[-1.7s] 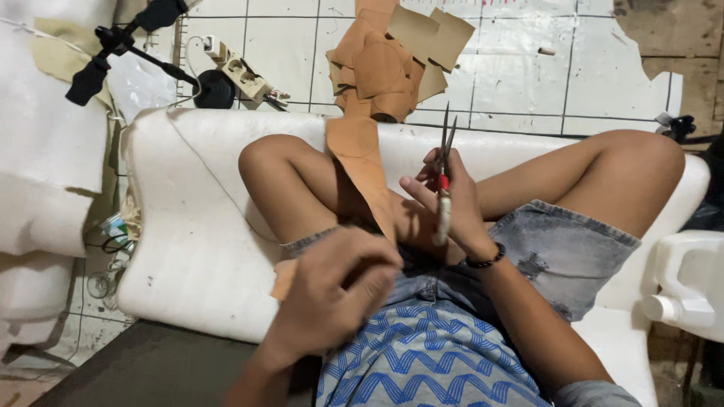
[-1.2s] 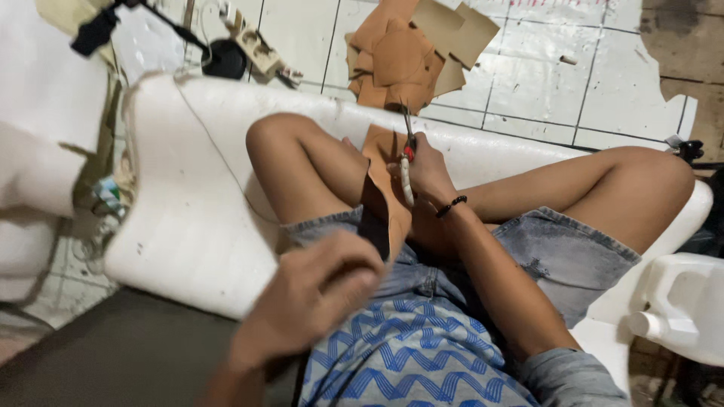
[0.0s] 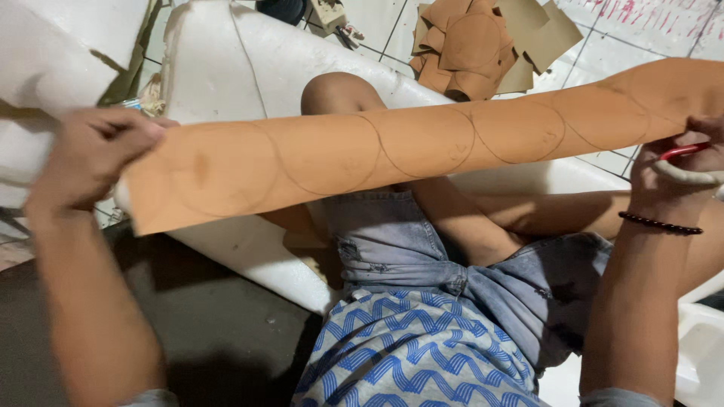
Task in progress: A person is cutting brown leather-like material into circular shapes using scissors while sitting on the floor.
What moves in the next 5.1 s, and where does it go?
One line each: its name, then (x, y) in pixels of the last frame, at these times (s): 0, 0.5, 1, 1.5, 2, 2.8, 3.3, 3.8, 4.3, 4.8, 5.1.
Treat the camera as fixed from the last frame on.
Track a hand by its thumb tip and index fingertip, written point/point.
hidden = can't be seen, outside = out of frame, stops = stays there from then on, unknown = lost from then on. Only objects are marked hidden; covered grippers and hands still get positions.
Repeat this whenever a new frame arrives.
red-handled scissors: (686, 156) (611, 136) (503, 164) (584, 138) (601, 158) (538, 185) (531, 200) (530, 198) (530, 199) (527, 203) (524, 198)
long brown leather strip with traced circles: (396, 145) (268, 128) (271, 184) (403, 153) (527, 3) (485, 3) outside (491, 9) (479, 19) (465, 31) (463, 33)
right hand: (695, 117)/(703, 103) (579, 135)/(592, 119) (458, 166)/(478, 136) (536, 139)/(563, 109) (564, 145)/(572, 125) (522, 180)/(510, 191) (511, 201)/(509, 202) (511, 197)/(508, 197) (510, 197)/(507, 192) (507, 203)/(506, 194) (505, 194)/(515, 211)

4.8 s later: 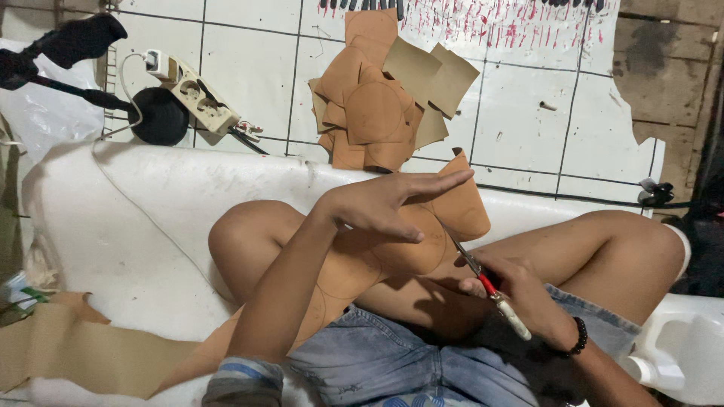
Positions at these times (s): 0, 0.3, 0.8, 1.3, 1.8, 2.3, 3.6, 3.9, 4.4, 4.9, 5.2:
red-handled scissors: (480, 277) (475, 273) (474, 273) (469, 267) (469, 265) (470, 235) (480, 262) (484, 262) (479, 266) stops
cut brown leather piece: hidden hidden hidden hidden (430, 165) (392, 109) stops
left hand: (427, 244)/(467, 175) (431, 250)/(475, 184) (414, 224)/(461, 186) (416, 233)/(463, 183) (393, 197)/(434, 133) (411, 203)/(451, 157) (394, 210)/(440, 147) (393, 212)/(440, 153) (391, 216)/(440, 159) (399, 224)/(448, 167) (399, 223)/(449, 168)
right hand: (461, 286)/(457, 266) (456, 277)/(471, 284) (454, 277)/(453, 268) (446, 271)/(444, 255) (446, 266)/(446, 257) (446, 237)/(444, 210) (458, 261)/(448, 245) (463, 268)/(457, 247) (457, 272)/(454, 249) stops

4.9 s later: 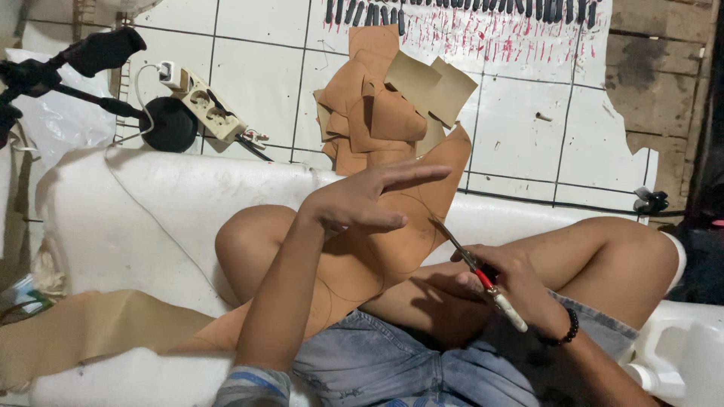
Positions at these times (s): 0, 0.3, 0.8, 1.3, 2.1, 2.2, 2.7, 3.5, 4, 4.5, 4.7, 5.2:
red-handled scissors: (477, 272) (477, 272) (475, 271) (473, 267) (472, 262) (472, 262) (474, 266) (557, 193) (510, 254) (474, 274) stops
left hand: (400, 227)/(447, 172) (400, 225)/(448, 173) (404, 232)/(454, 178) (410, 240)/(464, 189) (414, 238)/(461, 194) (413, 239)/(461, 195) (365, 199)/(389, 124) (441, 234)/(473, 150) (396, 212)/(436, 153) (399, 223)/(436, 171) (400, 224)/(436, 172) (406, 235)/(444, 182)
right hand: (453, 277)/(452, 254) (456, 277)/(454, 257) (457, 277)/(457, 258) (452, 270)/(451, 251) (452, 263)/(449, 253) (450, 263)/(450, 254) (455, 261)/(452, 254) (506, 190)/(527, 157) (484, 247)/(484, 228) (453, 275)/(452, 269) stops

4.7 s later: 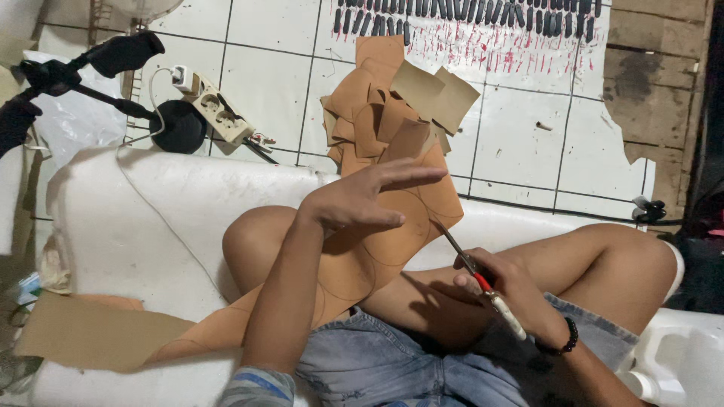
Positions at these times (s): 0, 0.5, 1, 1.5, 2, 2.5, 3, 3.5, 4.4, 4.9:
red-handled scissors: (477, 278) (477, 277) (475, 278) (473, 278) (476, 275) (472, 271) (471, 277) (481, 242) (502, 260) (474, 283)
cut brown leather piece: hidden hidden hidden hidden hidden hidden (414, 135) (446, 89) stops
left hand: (407, 224)/(442, 174) (413, 234)/(450, 184) (414, 241)/(452, 189) (417, 246)/(458, 196) (408, 233)/(451, 187) (410, 242)/(455, 198) (366, 189)/(403, 128) (446, 226)/(487, 186) (405, 204)/(436, 159) (410, 219)/(441, 176)
right hand: (457, 276)/(458, 275) (457, 277)/(455, 272) (456, 279)/(453, 274) (453, 276)/(462, 280) (454, 273)/(455, 265) (449, 267)/(450, 264) (449, 274)/(445, 271) (438, 241)/(440, 207) (484, 255)/(479, 233) (454, 283)/(450, 274)

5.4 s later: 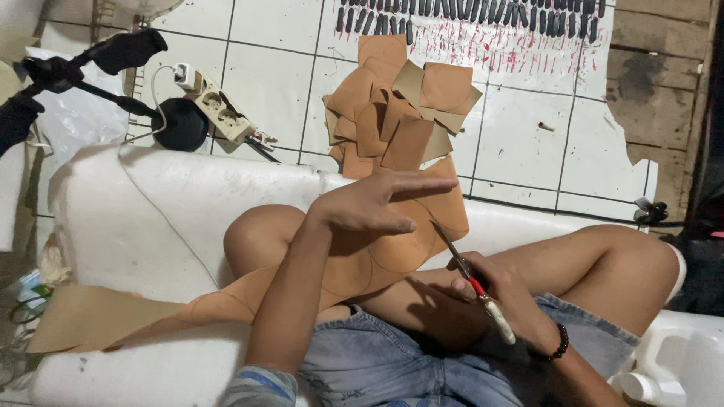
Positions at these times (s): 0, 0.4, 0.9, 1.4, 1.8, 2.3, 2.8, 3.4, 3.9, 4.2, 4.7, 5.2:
red-handled scissors: (474, 282) (474, 284) (472, 281) (472, 279) (469, 274) (472, 273) (463, 259) (572, 205) (531, 232) (475, 286) (474, 279) (473, 279)
long brown leather strip with traced circles: (337, 276) (336, 277) (337, 278) (338, 278) (338, 279) (336, 274) (333, 269) (359, 264) (341, 262) (335, 264) (335, 270) (337, 273)
cut brown leather piece: hidden hidden hidden hidden hidden (442, 170) (398, 129) stops
left hand: (418, 228)/(450, 184) (415, 228)/(452, 186) (425, 237)/(460, 196) (416, 230)/(455, 195) (416, 236)/(459, 194) (403, 212)/(445, 153) (397, 206)/(431, 162) (460, 221)/(489, 151) (411, 197)/(441, 159) (403, 204)/(433, 159) (398, 214)/(444, 175) (417, 228)/(452, 186)
right hand: (454, 280)/(451, 272) (452, 282)/(451, 274) (451, 279)/(456, 278) (453, 275)/(449, 268) (448, 269)/(448, 262) (450, 265)/(447, 260) (431, 257)/(430, 234) (522, 200)/(550, 181) (499, 223)/(502, 212) (455, 286)/(448, 274) (452, 275)/(453, 276) (452, 276)/(450, 271)

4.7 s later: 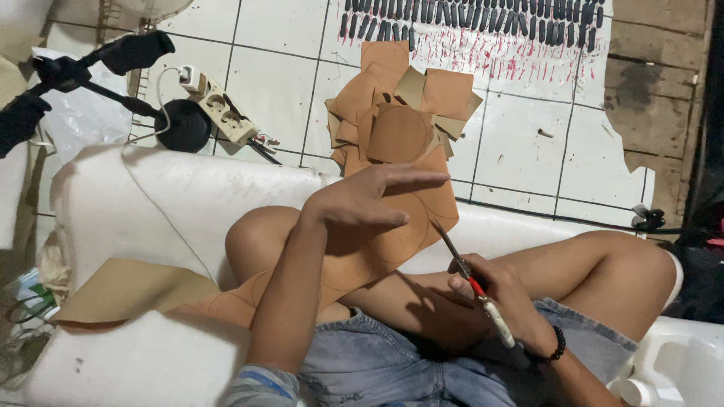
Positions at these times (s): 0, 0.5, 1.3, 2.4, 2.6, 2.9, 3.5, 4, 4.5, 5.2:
red-handled scissors: (473, 284) (472, 283) (474, 283) (470, 279) (469, 277) (465, 272) (468, 277) (469, 259) (569, 208) (480, 296)
long brown leather strip with traced circles: (336, 272) (339, 276) (339, 279) (335, 278) (338, 280) (341, 280) (338, 276) (341, 278) (366, 273) (344, 272)
cut brown leather piece: hidden hidden hidden hidden hidden hidden (441, 173) (426, 126) stops
left hand: (399, 218)/(445, 180) (418, 232)/(453, 191) (419, 236)/(457, 197) (408, 224)/(447, 190) (413, 230)/(455, 195) (416, 232)/(459, 198) (406, 211)/(450, 167) (411, 198)/(447, 165) (462, 239)/(499, 158) (420, 225)/(453, 175)
right hand: (451, 279)/(453, 280) (451, 280)/(450, 275) (453, 281)/(449, 272) (450, 277)/(449, 273) (449, 273)/(445, 265) (443, 268)/(453, 278) (448, 271)/(445, 266) (447, 263)/(443, 240) (510, 204)/(538, 165) (462, 294)/(458, 284)

